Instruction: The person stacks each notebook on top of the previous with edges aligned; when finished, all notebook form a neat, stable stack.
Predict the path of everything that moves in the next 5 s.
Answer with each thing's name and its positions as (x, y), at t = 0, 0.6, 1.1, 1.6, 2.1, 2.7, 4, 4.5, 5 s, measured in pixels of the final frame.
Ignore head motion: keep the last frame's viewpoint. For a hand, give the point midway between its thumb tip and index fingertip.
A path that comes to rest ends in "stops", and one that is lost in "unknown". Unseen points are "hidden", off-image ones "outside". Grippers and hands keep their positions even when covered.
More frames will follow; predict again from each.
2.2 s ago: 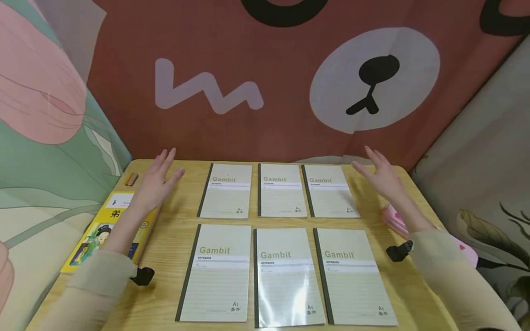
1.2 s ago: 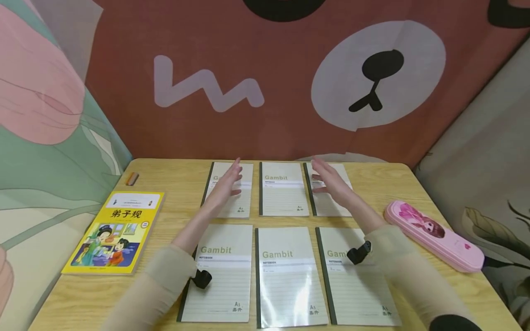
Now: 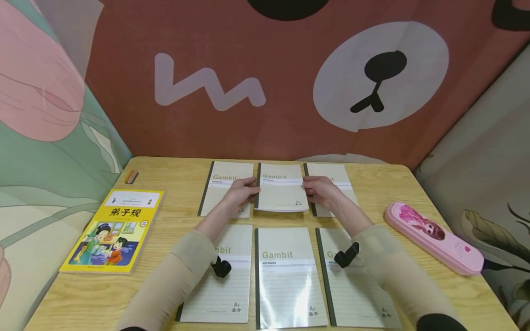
white Gambit notebook: (281, 187) (261, 179) (236, 182) (227, 185) stops
left hand: (260, 182) (241, 174) (215, 176) (204, 179) (203, 179) (203, 178) (202, 171) (270, 156) (303, 166)
right hand: (304, 181) (288, 174) (262, 175) (252, 179) (252, 181) (253, 181) (269, 176) (340, 160) (362, 166)

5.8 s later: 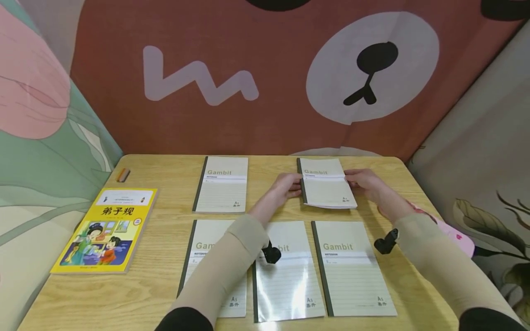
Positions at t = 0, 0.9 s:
white Gambit notebook: (325, 183) (283, 172)
left hand: (306, 176) (263, 168)
right hand: (347, 174) (309, 165)

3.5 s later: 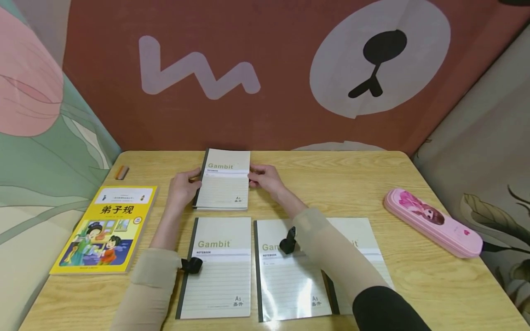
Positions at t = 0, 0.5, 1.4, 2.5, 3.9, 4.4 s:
white Gambit notebook: (290, 268) (290, 268) (290, 268) (290, 268) (271, 215) (234, 172)
left hand: (201, 175) (200, 172) (198, 168) (261, 211) (245, 192) (211, 159)
right hand: (250, 170) (251, 170) (255, 171) (315, 212) (301, 183) (266, 157)

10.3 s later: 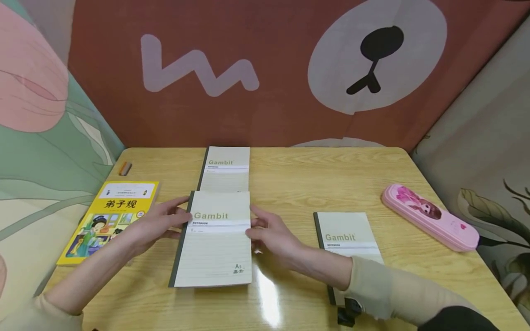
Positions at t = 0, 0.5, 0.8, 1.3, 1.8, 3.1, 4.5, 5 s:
white Gambit notebook: (214, 236) (217, 184) (224, 157) (224, 164) (224, 171) stops
left hand: (193, 207) (192, 166) (198, 145) (203, 153) (205, 160) (203, 162) (262, 179) (305, 215)
right hand: (250, 218) (248, 169) (251, 149) (249, 158) (248, 163) (248, 165) (312, 179) (368, 204)

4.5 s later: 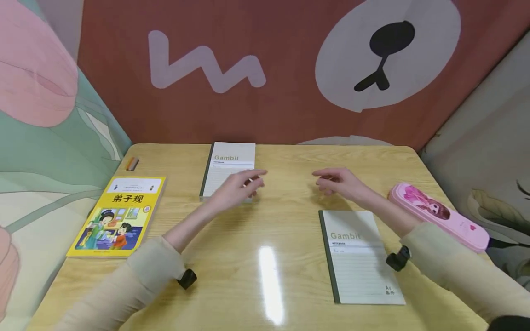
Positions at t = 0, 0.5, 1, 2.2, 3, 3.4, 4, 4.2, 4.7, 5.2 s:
white Gambit notebook: (359, 255) (359, 255) (359, 255) (316, 188) (243, 156) (227, 157) (225, 162) stops
left hand: (268, 176) (310, 214) (326, 222) (292, 181) (219, 152) (203, 151) (202, 155) (204, 156) stops
right hand: (318, 178) (375, 204) (385, 218) (341, 172) (276, 149) (261, 150) (257, 155) (256, 156) stops

